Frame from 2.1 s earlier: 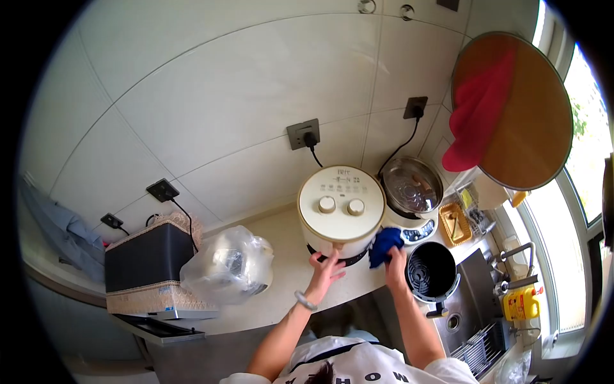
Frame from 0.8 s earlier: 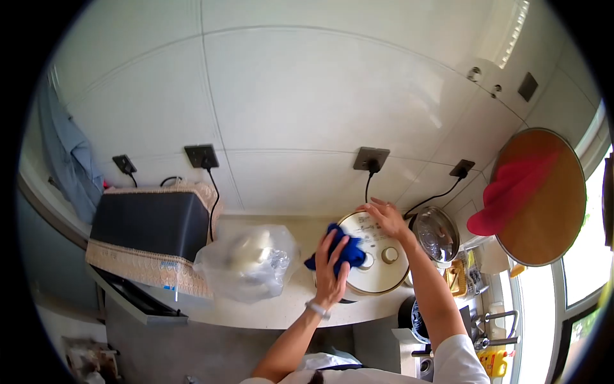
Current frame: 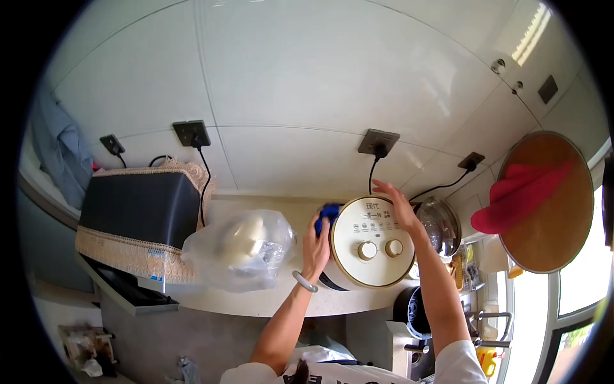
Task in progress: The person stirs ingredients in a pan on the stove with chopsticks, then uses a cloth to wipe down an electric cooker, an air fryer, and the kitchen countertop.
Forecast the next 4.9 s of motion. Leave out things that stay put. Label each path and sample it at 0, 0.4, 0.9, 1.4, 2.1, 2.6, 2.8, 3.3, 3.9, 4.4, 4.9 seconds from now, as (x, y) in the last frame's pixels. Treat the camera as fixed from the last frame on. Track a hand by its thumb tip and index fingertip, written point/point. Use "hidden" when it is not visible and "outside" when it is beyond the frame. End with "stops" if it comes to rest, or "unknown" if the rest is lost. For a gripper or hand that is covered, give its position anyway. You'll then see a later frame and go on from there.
blue cleaning cloth: (327, 216) (361, 221) (405, 267) (409, 323) (334, 323) (337, 325) (337, 325) (343, 329) (342, 331) (339, 330) (337, 329)
black air fryer basket: (413, 311) (413, 311) (413, 311) (416, 307) (400, 317) (382, 325) (385, 327) (390, 326) (387, 326) (384, 323) (376, 323)
left hand: (327, 220)/(327, 215) (364, 236)/(364, 221) (400, 287)/(409, 267) (414, 313)/(417, 308) (336, 317)/(338, 311) (338, 316)/(337, 309) (339, 316)/(338, 309) (344, 320)/(344, 313) (344, 323)/(344, 316) (342, 322)/(341, 314) (339, 322)/(338, 315)
right hand: (389, 183)/(376, 183) (430, 248)/(432, 228) (414, 286)/(423, 271) (416, 344)/(422, 338) (401, 358)/(404, 350) (396, 370)/(401, 357) (400, 375)/(404, 361) (403, 377)/(407, 363) (404, 377)/(408, 361) (403, 375)/(406, 360) (393, 363)/(396, 355)

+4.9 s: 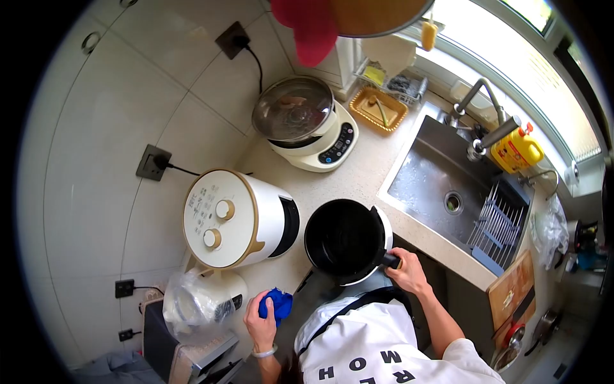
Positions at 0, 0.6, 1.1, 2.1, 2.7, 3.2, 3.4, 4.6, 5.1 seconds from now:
blue cleaning cloth: (276, 304) (263, 319) (262, 320) (266, 344) (251, 334) (283, 308) (287, 309) (242, 287) (247, 271)
black air fryer basket: (346, 241) (285, 245) (281, 248) (276, 250) stops
left hand: (269, 299)/(266, 293) (256, 314)/(253, 309) (256, 316)/(253, 311) (256, 341)/(255, 339) (234, 326)/(230, 324) (205, 329)/(183, 316) (168, 311)/(153, 303) (176, 312)/(162, 303) (176, 311)/(160, 305)
right hand: (388, 271)/(388, 258) (309, 268)/(316, 256) (299, 274)/(309, 261) (294, 264)/(292, 247) (246, 283)/(249, 281) (274, 291)/(263, 300) (271, 300)/(274, 306) (241, 277)/(243, 275) (246, 283)/(243, 270)

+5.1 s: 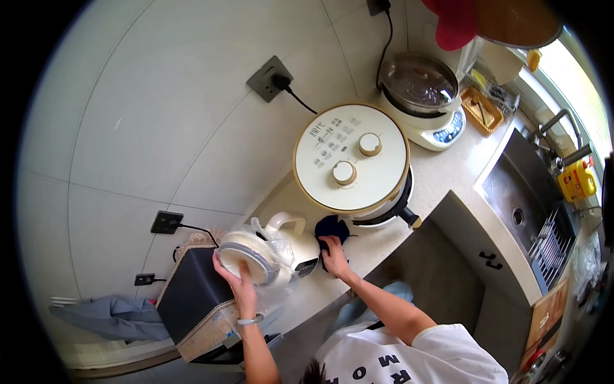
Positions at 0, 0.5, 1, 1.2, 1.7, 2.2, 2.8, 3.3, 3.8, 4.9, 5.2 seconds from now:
blue cleaning cloth: (331, 233) (329, 265) stops
clear plastic bag: (256, 261) (258, 264) (241, 270) (227, 278) (232, 277) (217, 290) (165, 339) (184, 302) (255, 245) (262, 268) (266, 257)
round cream blender lid: (248, 260) (252, 257) (250, 256) (246, 260) (255, 254) (250, 262) (256, 260) (259, 258) stops
left hand: (241, 261)/(217, 251) (238, 257)/(207, 241) (266, 285)/(259, 278) (248, 290)/(242, 284) (246, 284)/(245, 276) (213, 306)/(207, 288) (173, 362)/(158, 342) (242, 318)/(217, 302) (238, 278)/(249, 271) (326, 293)/(324, 292) (355, 272)/(345, 261)
right hand: (324, 247)/(324, 232) (285, 234)/(286, 215) (301, 237)/(297, 229) (301, 237)/(299, 231) (302, 238)/(298, 229) (284, 260)/(265, 236) (250, 286)/(227, 252) (201, 255)/(206, 253) (304, 230)/(299, 229) (317, 251)/(317, 227) (299, 218)/(306, 225)

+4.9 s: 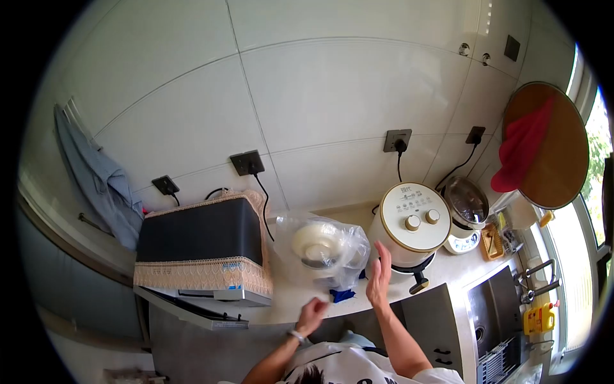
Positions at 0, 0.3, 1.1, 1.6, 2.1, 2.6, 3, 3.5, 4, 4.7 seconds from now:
blue cleaning cloth: (343, 294) (343, 294) (343, 294) (353, 266) (340, 238) (300, 222) (285, 284) (284, 212) (365, 209) (304, 252)
clear plastic bag: (321, 250) (318, 246) (305, 251) (260, 267) (127, 245) (122, 249) (120, 258) (127, 249) (127, 241) (125, 252)
cream electric kettle-style blender: (324, 257) (325, 257) (314, 260) (280, 277) (167, 262) (157, 266) (154, 270) (158, 263) stops
round cream blender lid: (319, 244) (319, 243) (298, 243) (246, 256) (101, 224) (93, 235) (86, 238) (88, 234) (91, 227) (88, 232)
left hand: (328, 305)/(324, 305) (354, 303)/(352, 291) (313, 284)/(311, 283) (274, 314)/(250, 307) (139, 289)/(128, 285) (137, 283)/(125, 281) (138, 287)/(126, 285) (140, 278)/(130, 278) (147, 275)/(135, 274) (141, 288)/(128, 282)
right hand: (380, 256)/(379, 245) (364, 234)/(358, 244) (348, 296)/(338, 292) (337, 288)/(348, 272) (340, 242)/(342, 229) (296, 232)/(299, 219) (290, 294)/(280, 288) (288, 224)/(278, 214) (366, 214)/(370, 209) (312, 266)/(307, 259)

